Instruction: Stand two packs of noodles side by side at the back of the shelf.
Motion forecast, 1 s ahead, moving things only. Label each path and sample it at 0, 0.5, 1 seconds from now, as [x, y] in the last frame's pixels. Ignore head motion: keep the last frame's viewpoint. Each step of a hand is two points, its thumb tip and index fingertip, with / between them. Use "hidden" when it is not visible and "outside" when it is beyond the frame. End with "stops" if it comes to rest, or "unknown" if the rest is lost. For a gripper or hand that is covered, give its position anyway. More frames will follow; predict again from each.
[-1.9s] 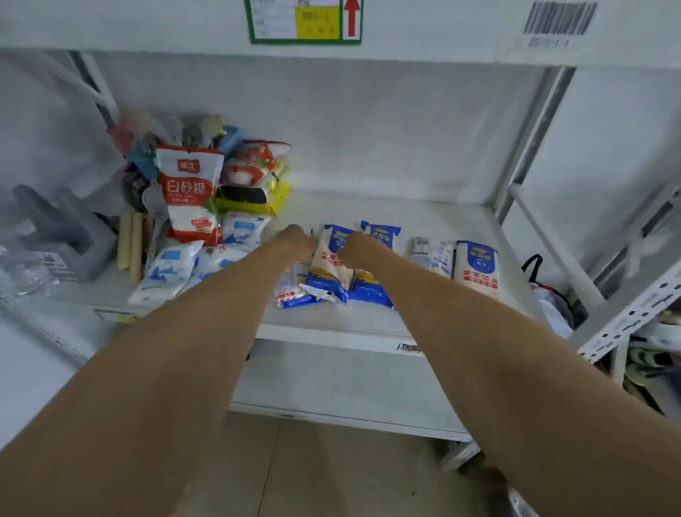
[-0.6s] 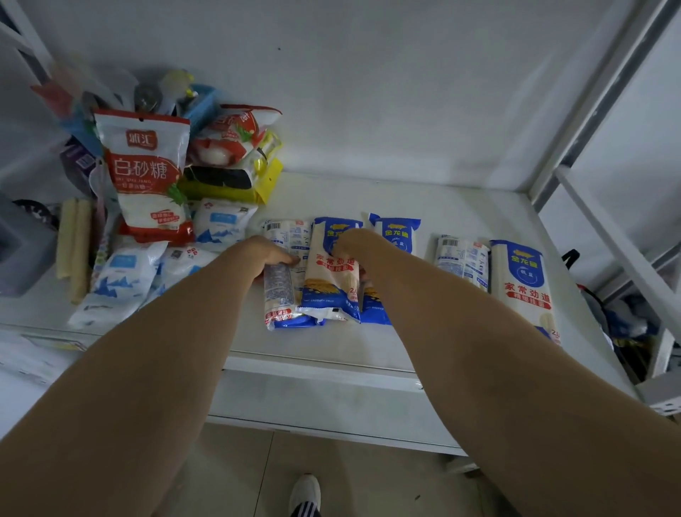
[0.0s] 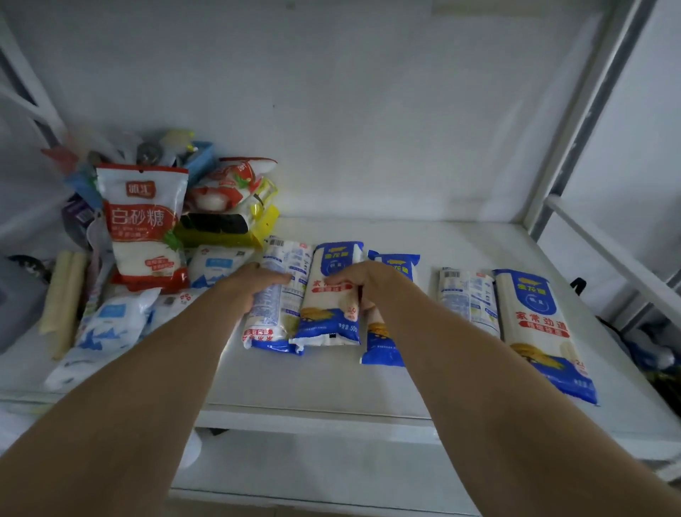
blue and white noodle pack: [277, 295] [290, 213] [293, 188]
blue and white noodle pack: [331, 293] [339, 216] [340, 189]
left hand: [298, 285]/[287, 278] [291, 206]/[288, 204] [288, 182]/[289, 176]
right hand: [325, 288]/[332, 291] [330, 214]/[343, 205] [342, 183]/[341, 178]

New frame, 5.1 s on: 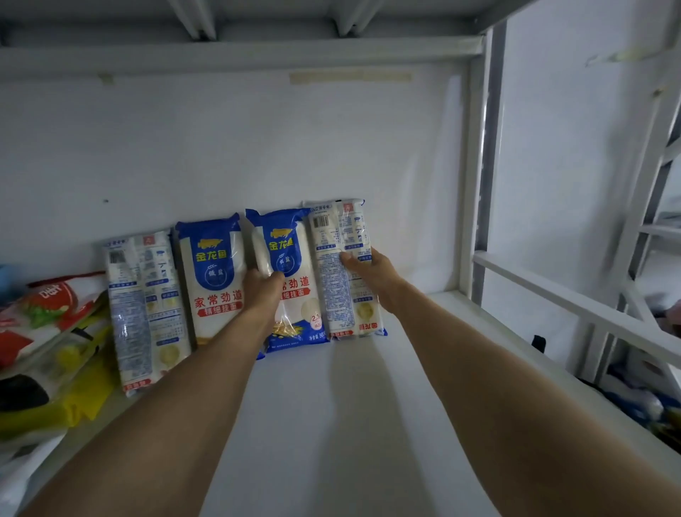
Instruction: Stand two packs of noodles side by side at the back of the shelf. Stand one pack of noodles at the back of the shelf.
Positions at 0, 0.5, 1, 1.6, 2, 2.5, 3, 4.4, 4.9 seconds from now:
blue and white noodle pack: [536, 407] [536, 407] [536, 407] [514, 411] [431, 292] [406, 257] stops
left hand: [281, 277]/[276, 271] [358, 316]/[349, 298] [500, 405]/[479, 422] [513, 405]/[481, 391] [431, 296]/[418, 291] [393, 262]/[384, 258] [397, 262]/[390, 245] [128, 322]/[137, 300] [84, 289]/[122, 289]
right hand: [340, 256]/[340, 256] [384, 293]/[392, 289] [550, 393]/[568, 382] [519, 407]/[528, 398] [446, 288]/[443, 282] [426, 260]/[419, 258] [426, 264]/[431, 247] [162, 309]/[170, 317] [177, 287]/[169, 304]

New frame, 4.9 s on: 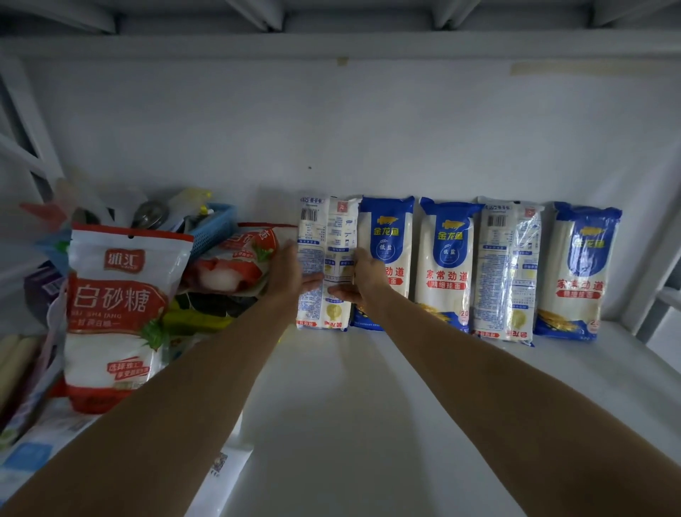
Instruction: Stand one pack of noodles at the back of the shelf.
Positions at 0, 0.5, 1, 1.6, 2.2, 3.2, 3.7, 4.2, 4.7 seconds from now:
blue and white noodle pack: [326, 262] [323, 260] [322, 248] [327, 260] stops
blue and white noodle pack: [507, 271] [507, 271] [507, 271] [507, 271] [507, 271] [507, 271] [530, 268] [530, 282] [517, 274]
left hand: [294, 240]/[317, 246] [320, 244]/[320, 249] [317, 253]/[312, 234] [323, 258]/[315, 243] [422, 281]/[418, 263] [505, 291]/[496, 273] [492, 246]/[512, 265] [523, 268]/[509, 254] [504, 263]/[495, 252]
right hand: [356, 254]/[342, 266] [342, 234]/[355, 209] [334, 236]/[337, 230] [347, 244]/[346, 239] [452, 258]/[443, 255] [530, 265]/[519, 277] [575, 260]/[545, 271] [548, 256]/[551, 252] [543, 249]/[537, 240]

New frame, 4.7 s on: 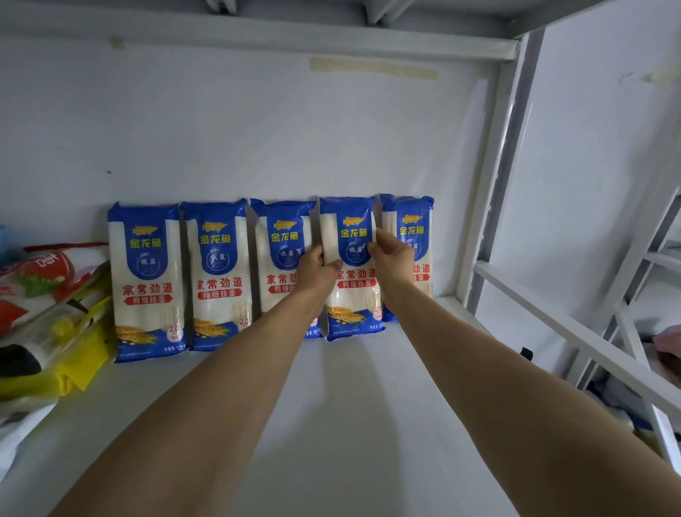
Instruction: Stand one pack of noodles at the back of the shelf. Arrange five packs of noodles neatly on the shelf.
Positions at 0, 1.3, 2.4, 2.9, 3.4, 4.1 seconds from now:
left hand: [342, 258]/[336, 248] [229, 345]/[206, 325] [322, 353]/[322, 331] unknown
right hand: [372, 240]/[367, 232] [264, 341]/[260, 324] [371, 309]/[371, 299] [422, 297]/[419, 293] [428, 303]/[428, 292] [383, 334]/[381, 316]

